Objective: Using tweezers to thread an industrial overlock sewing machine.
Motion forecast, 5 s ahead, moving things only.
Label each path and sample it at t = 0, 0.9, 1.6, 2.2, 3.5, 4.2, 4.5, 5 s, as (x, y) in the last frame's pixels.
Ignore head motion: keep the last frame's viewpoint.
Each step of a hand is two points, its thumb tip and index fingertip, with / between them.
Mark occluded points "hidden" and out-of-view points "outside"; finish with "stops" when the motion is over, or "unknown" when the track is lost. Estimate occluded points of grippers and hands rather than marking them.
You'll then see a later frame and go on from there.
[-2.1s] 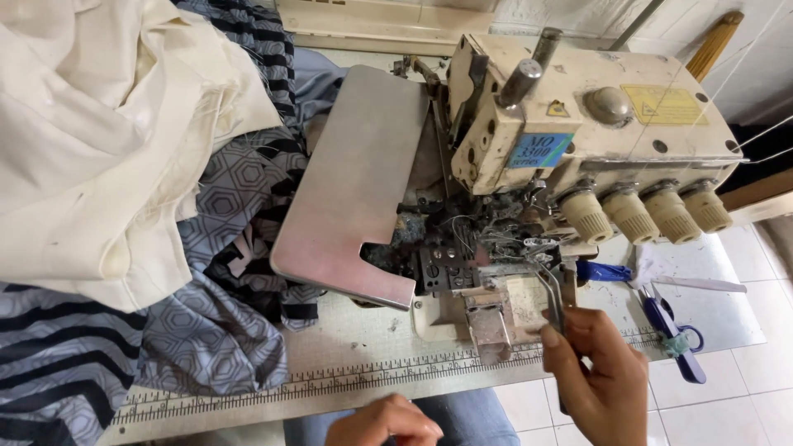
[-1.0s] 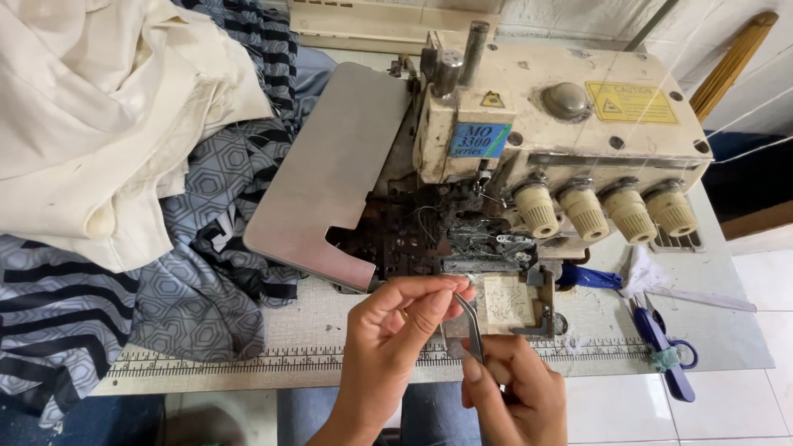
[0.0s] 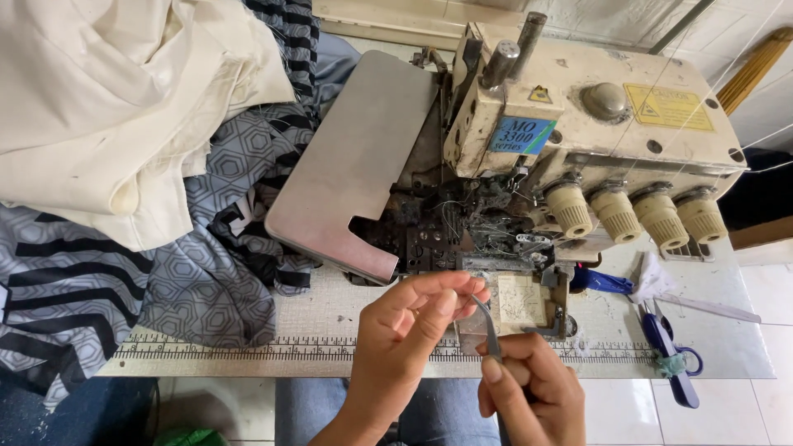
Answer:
curved metal tweezers: (494, 353) (485, 293) (481, 296) (485, 297) (480, 287) (479, 291) stops
thin dark sewing thread: (476, 275) (451, 215) (450, 221) (455, 221) (455, 213) stops
left hand: (451, 299)/(470, 282) (257, 282)/(277, 278) (267, 282)/(283, 284) (270, 286)/(288, 286) (272, 285)/(291, 287) (271, 290)/(289, 289) stops
right hand: (487, 361)/(479, 356) (477, 272)/(468, 278) (475, 279)/(473, 280) (476, 279)/(473, 283) (473, 270)/(466, 278) stops

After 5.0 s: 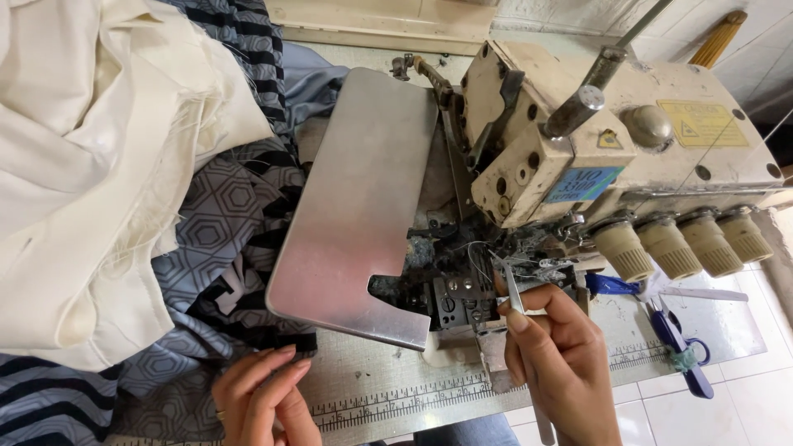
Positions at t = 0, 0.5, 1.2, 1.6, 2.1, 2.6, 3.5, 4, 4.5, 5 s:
curved metal tweezers: (524, 338) (525, 336) (551, 420) outside outside outside (527, 339) (520, 325) (519, 321) (516, 319)
thin dark sewing thread: (483, 249) (483, 249) (497, 335) (518, 363) (520, 358) (517, 353) (509, 257) (509, 250) (505, 247) (502, 247)
left hand: (286, 368)/(307, 364) (286, 369)/(307, 362) (486, 400)/(498, 366) (518, 402)/(527, 402) (511, 379)/(530, 385) (514, 371)/(529, 378) (427, 242)/(439, 241) (422, 239)/(434, 241) (423, 244)/(433, 243) (420, 245)/(432, 245)
right hand: (514, 314)/(509, 324) (515, 313)/(506, 324) (542, 427)/(547, 429) outside (547, 444)/(553, 430) (549, 433)/(552, 415) (519, 318)/(529, 336) (512, 306)/(525, 331) stops

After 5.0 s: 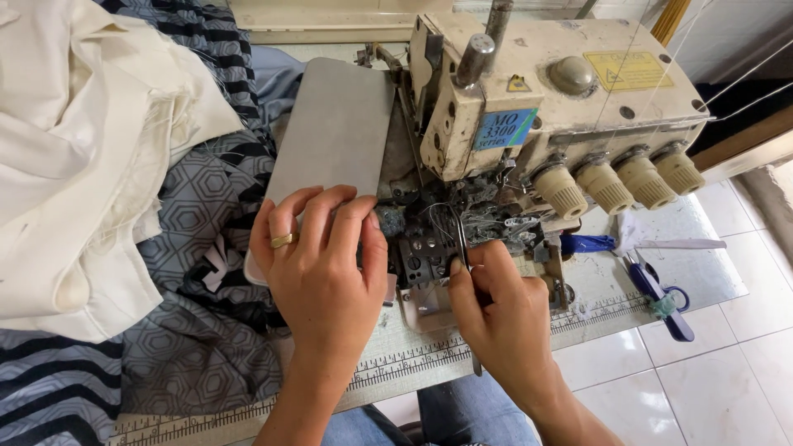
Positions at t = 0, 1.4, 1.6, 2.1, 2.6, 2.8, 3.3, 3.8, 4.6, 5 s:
curved metal tweezers: (467, 275) (466, 273) (467, 273) (472, 281) (466, 357) (388, 290) (364, 216) (362, 228) (371, 231) (322, 228)
left hand: (363, 211)/(373, 210) (365, 212)/(375, 211) (365, 213)/(376, 212) (367, 213)/(378, 213) (455, 343)/(486, 326) (390, 282)/(428, 280) (352, 217)/(390, 176) (364, 212)/(397, 186) (384, 210)/(405, 197) (335, 210)/(361, 188)
right hand: (458, 267)/(471, 283) (459, 267)/(470, 284) (458, 267)/(471, 284) (462, 277)/(474, 288) (478, 356)/(458, 375) (464, 372)/(451, 381) (501, 359)/(489, 370) (488, 361)/(476, 363) (489, 356)/(483, 363) (492, 358)/(485, 364)

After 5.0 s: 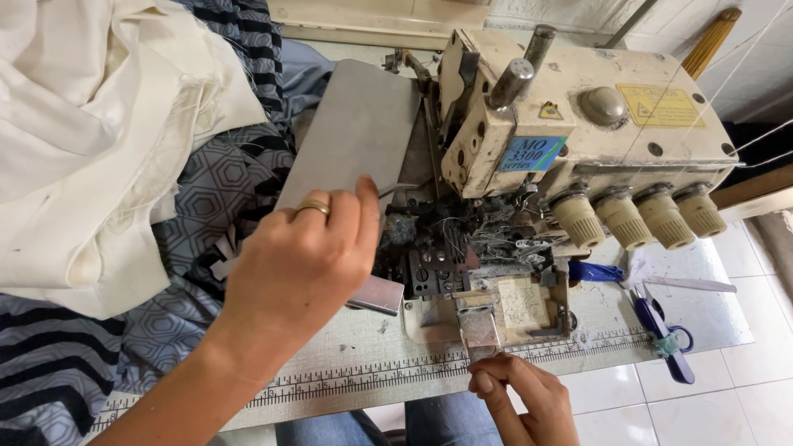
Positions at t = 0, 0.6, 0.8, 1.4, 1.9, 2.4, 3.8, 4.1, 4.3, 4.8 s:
curved metal tweezers: (322, 225) (369, 230) (369, 229) (352, 228) (371, 229) (370, 232) (371, 255) (368, 251) (368, 253) (358, 250)
left hand: (337, 208)/(366, 189) (388, 207)/(410, 196) (391, 206)/(411, 196) (366, 205)/(395, 196) (388, 201)/(408, 196) (385, 208)/(405, 204) (392, 233)/(404, 240) (399, 230)/(402, 234) (401, 235)/(403, 238) (418, 236)/(417, 242)

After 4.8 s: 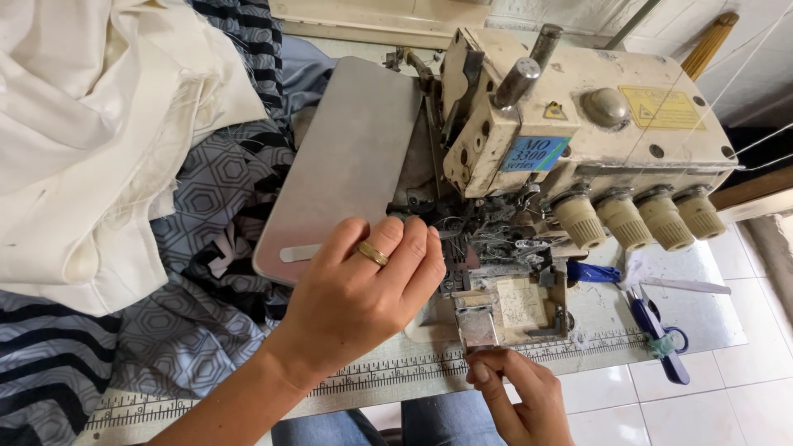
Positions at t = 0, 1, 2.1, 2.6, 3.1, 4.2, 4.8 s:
curved metal tweezers: (365, 245) (365, 244) (361, 243) (365, 241) (356, 237) (344, 212) (345, 212)
thin dark sewing thread: (455, 230) (454, 231) (450, 229) (452, 229) (447, 228) (417, 204) hidden
left hand: (426, 232)/(425, 237) (425, 231)/(423, 236) (418, 228)/(422, 231) (418, 228)/(423, 230) (410, 222)/(415, 227) (372, 202)/(397, 171) (370, 206)/(383, 182)

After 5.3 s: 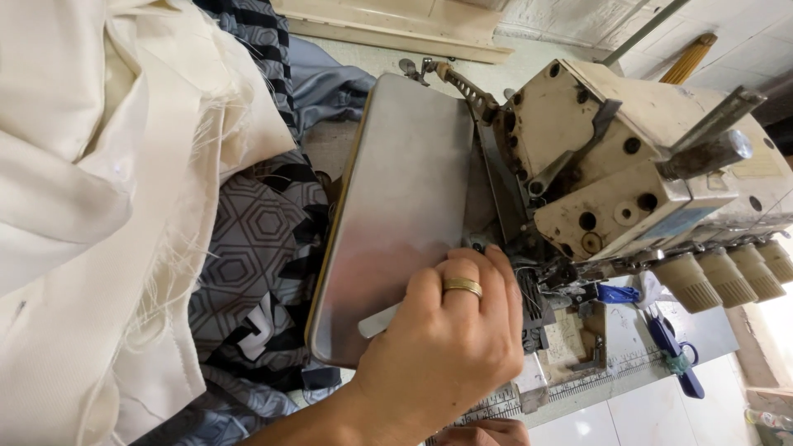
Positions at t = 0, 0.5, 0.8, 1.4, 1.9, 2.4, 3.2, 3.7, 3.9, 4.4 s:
curved metal tweezers: (444, 294) (531, 396) outside (582, 405) (584, 393) (583, 395) (581, 374) (601, 396) (615, 377) (595, 345)
thin dark sewing thread: hidden (528, 286) (528, 286) (528, 264) (521, 266) (513, 270) (409, 214) (398, 219) (414, 227) (416, 256)
left hand: (485, 279)/(484, 249) outside/(511, 368) outside (515, 258)/(525, 252) (519, 262)/(508, 260) (493, 255)/(478, 254) (273, 154)/(281, 156) (277, 166)/(281, 174) (310, 186)/(316, 186) (329, 232)/(322, 222)

